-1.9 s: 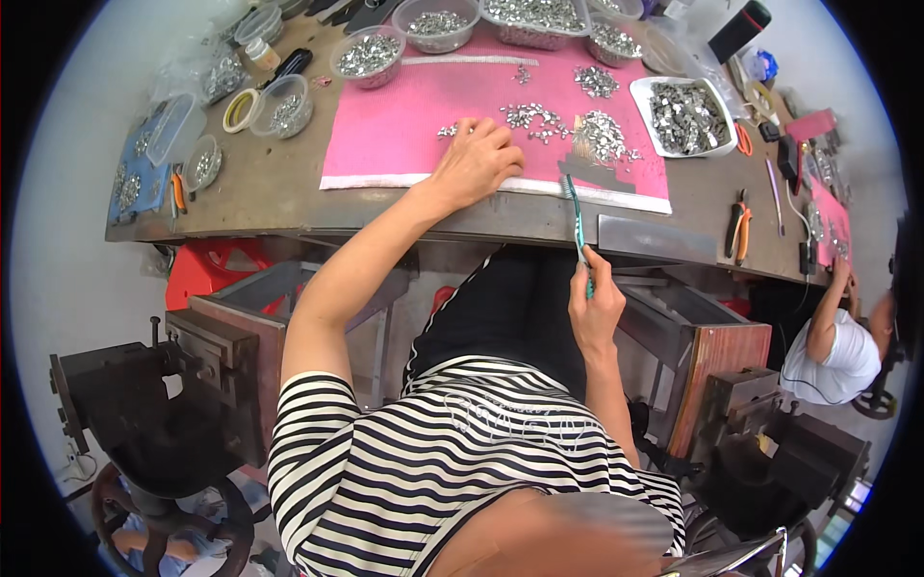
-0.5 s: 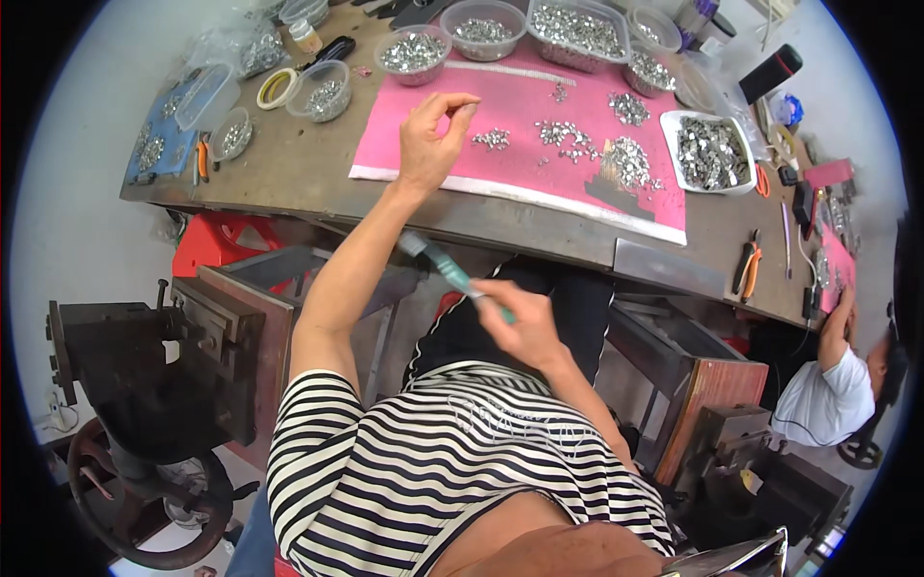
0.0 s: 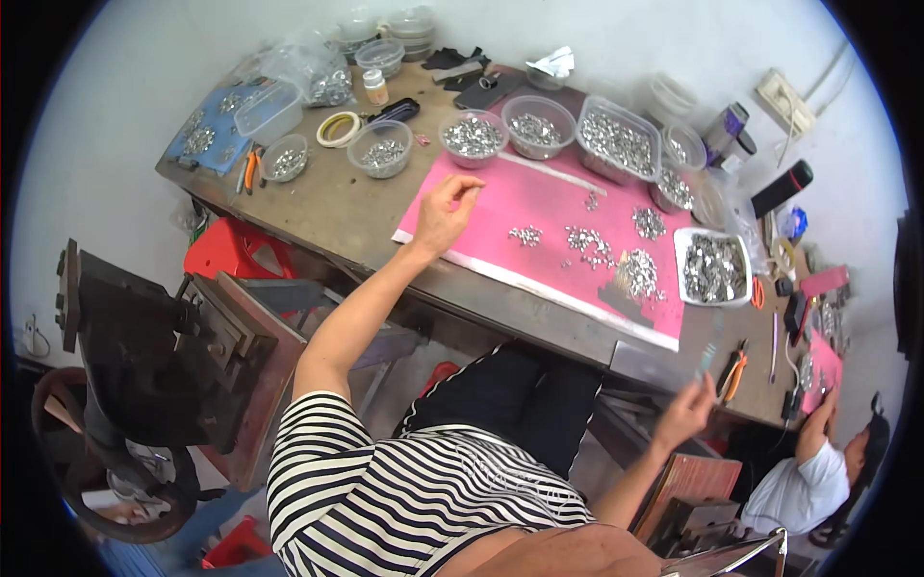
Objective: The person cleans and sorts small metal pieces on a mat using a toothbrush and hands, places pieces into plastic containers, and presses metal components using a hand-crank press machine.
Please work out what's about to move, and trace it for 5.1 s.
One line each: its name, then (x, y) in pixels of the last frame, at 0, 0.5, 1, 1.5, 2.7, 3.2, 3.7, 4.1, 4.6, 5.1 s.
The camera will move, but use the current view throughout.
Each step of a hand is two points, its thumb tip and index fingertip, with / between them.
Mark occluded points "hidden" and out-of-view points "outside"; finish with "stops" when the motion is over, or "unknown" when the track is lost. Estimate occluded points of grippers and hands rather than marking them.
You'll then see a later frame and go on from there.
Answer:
large round clear plastic bowl: (537, 127) (537, 127) (537, 127) (541, 128) (587, 195) (584, 172) (565, 161) (564, 165) (561, 161) (568, 156)
large batch of small metal pieces: (536, 130) (536, 130) (536, 130) (538, 131) (581, 206) (579, 184) (565, 166) (560, 169) stops
left hand: (478, 191)/(481, 184) (473, 171)/(472, 156) (450, 174)/(448, 156) (540, 136)/(517, 139) (557, 170)/(552, 152) (550, 153)/(548, 140) (558, 221)/(519, 139) (560, 221)/(523, 140) (559, 214)/(511, 133) (560, 216)/(520, 138)
right hand: (694, 382)/(704, 371) (696, 287)/(706, 276) (705, 309)/(708, 297) (624, 282)/(620, 267) (616, 191)/(593, 184) (598, 185)/(599, 169) (594, 169)/(613, 149) (594, 171)/(609, 149) (595, 166)/(608, 144) (600, 164)/(615, 143)

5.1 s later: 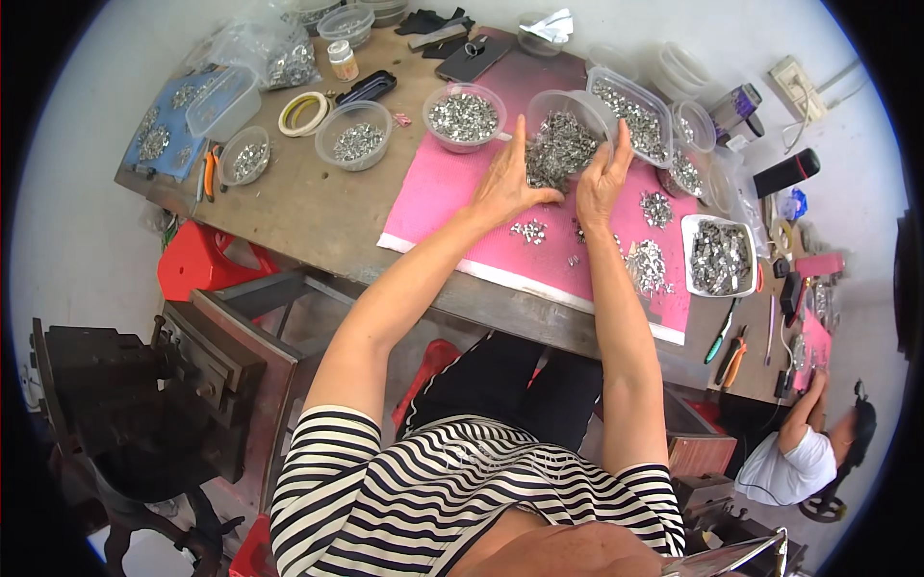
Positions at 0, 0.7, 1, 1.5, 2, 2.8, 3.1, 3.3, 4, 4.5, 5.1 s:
large round clear plastic bowl: (570, 136) (570, 98) (539, 86) (540, 97) stops
large batch of small metal pieces: (559, 151) (543, 173) (546, 172) (552, 187) (532, 164) (551, 169) (556, 178) (556, 178) (549, 174) (527, 162) (532, 165)
left hand: (560, 200)/(512, 114) (564, 197)/(521, 122) (564, 204)/(528, 130) (561, 219)/(553, 144) (564, 175)/(567, 152) (565, 191)/(574, 160) (560, 168)/(562, 144) (516, 172)/(517, 149) (564, 200)/(569, 155) (571, 192)/(576, 180) (590, 183)/(597, 173)
right hand: (606, 144)/(622, 121) (604, 109)/(592, 108) (565, 87)/(557, 90) (582, 176)/(581, 168) (566, 185)/(570, 175) (588, 211)/(583, 193) (574, 264)/(570, 253) (572, 261)/(568, 254) (605, 178)/(604, 168) (591, 192)/(592, 187) (636, 179)/(637, 170)

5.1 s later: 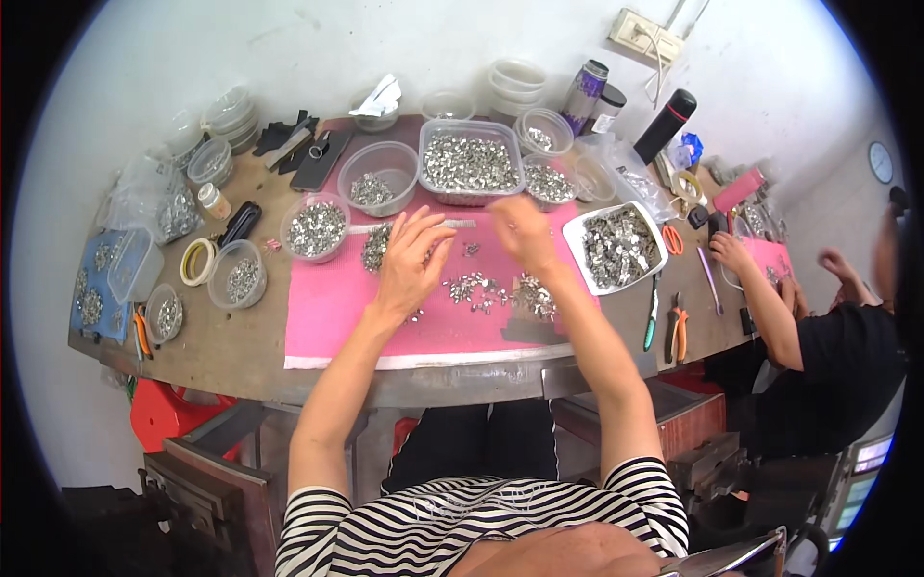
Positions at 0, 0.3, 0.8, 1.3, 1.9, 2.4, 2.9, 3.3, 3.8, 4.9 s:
small clear bowl with a few shiny pieces: (544, 133) (544, 133) (547, 135) (551, 133) (565, 120) (474, 249) (564, 169) (552, 173) stops
small clear bowl of tiny metal pieces: (540, 149) (540, 149) (542, 147) (541, 142) (549, 129) (460, 265) (443, 298) (419, 292) (542, 250) (495, 232)
batch of tiny metal pieces: hidden hidden hidden hidden (546, 136) (451, 283) (437, 308) (421, 304) (549, 249) (490, 236)
left hand: (448, 244)/(451, 231) (449, 224)/(453, 211) (459, 246)/(461, 236) (455, 247)/(458, 237) (455, 251)/(454, 234) (413, 250)/(458, 237) (391, 294)/(437, 280) (374, 290)/(415, 268) (444, 254)/(442, 224) (477, 252)/(466, 213)
right hand: (499, 216)/(497, 207) (571, 142)/(584, 134) (568, 136)/(573, 131) (569, 135)/(571, 138) (583, 119)/(585, 122) (498, 225)/(491, 213) (587, 177)/(581, 174) (538, 237)/(554, 190) (542, 276)/(566, 212) (499, 253)/(526, 197)

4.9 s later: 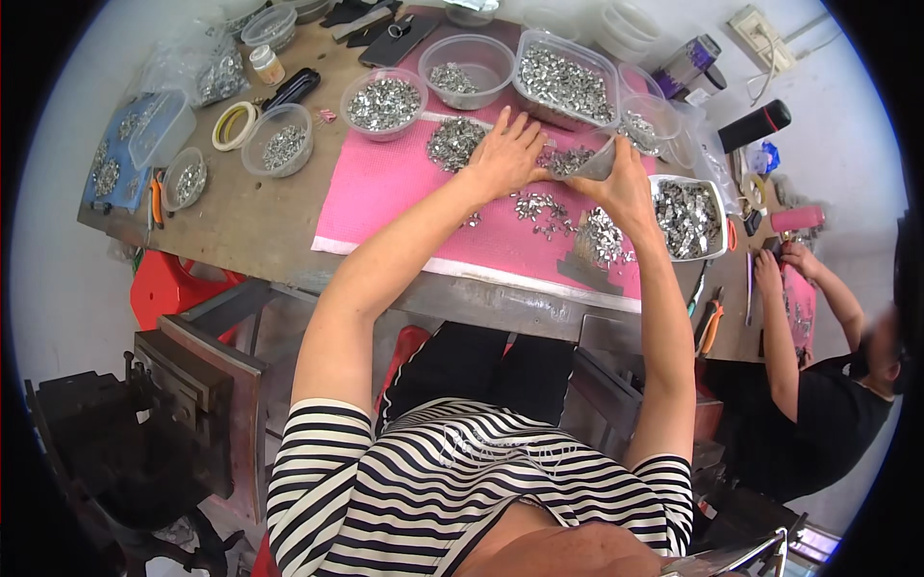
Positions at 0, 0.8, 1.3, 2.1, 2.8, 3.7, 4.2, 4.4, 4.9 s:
small clear bowl with a few shiny pieces: (650, 121) (650, 121) (650, 121) (650, 121) (650, 121) (650, 121) (646, 121) (696, 126) (677, 78)
small clear bowl of tiny metal pieces: (580, 156) (580, 150) (582, 150) (586, 152) (604, 157) (592, 154) (632, 52) (655, 61) (642, 81)
batch of tiny metal pieces: (567, 160) (560, 153) (565, 152) (566, 153) hidden hidden (549, 153) stops
left hand: (545, 173)/(543, 131) (555, 183)/(544, 128) (558, 180)/(546, 126) (561, 177)/(549, 132) (566, 166)/(551, 137) (575, 175)/(567, 148) (627, 70)/(607, 55) (647, 75)/(636, 61) (624, 73)/(629, 55)
right hand: (573, 180)/(614, 134) (569, 172)/(613, 141) (574, 173)/(615, 140) (581, 174)/(617, 146) (589, 179)/(628, 152) (625, 183)/(632, 140) (668, 133)/(664, 132) (712, 144)/(706, 138) (694, 96)/(688, 97)

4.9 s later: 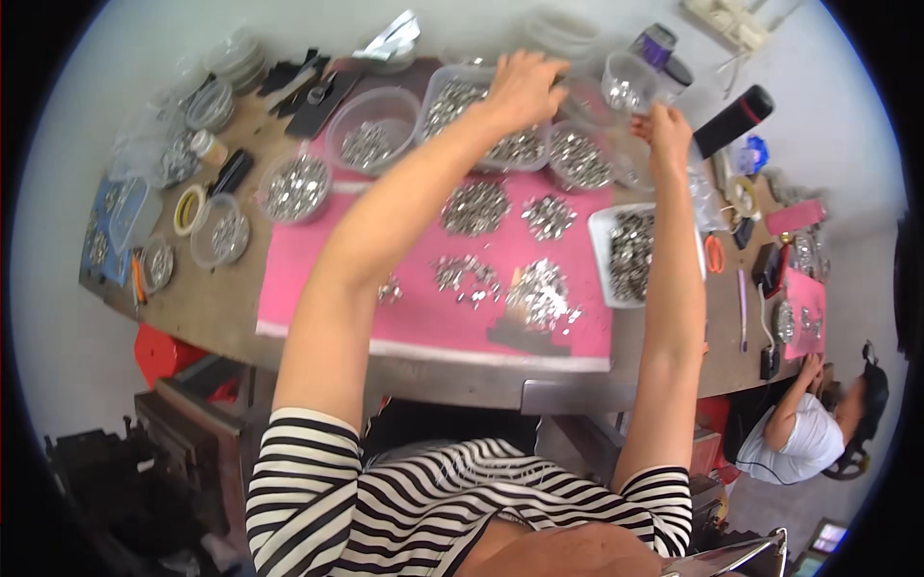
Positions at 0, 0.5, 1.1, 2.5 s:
small clear bowl with a few shiny pieces: (630, 84) (584, 103) stops
left hand: (558, 94)/(563, 70) (418, 204)/(419, 191) (459, 219)/(448, 209) (411, 313)/(397, 267)
right hand: (651, 102)/(646, 104) (575, 167)/(572, 157) (484, 227)/(496, 224) (477, 296)/(468, 271)

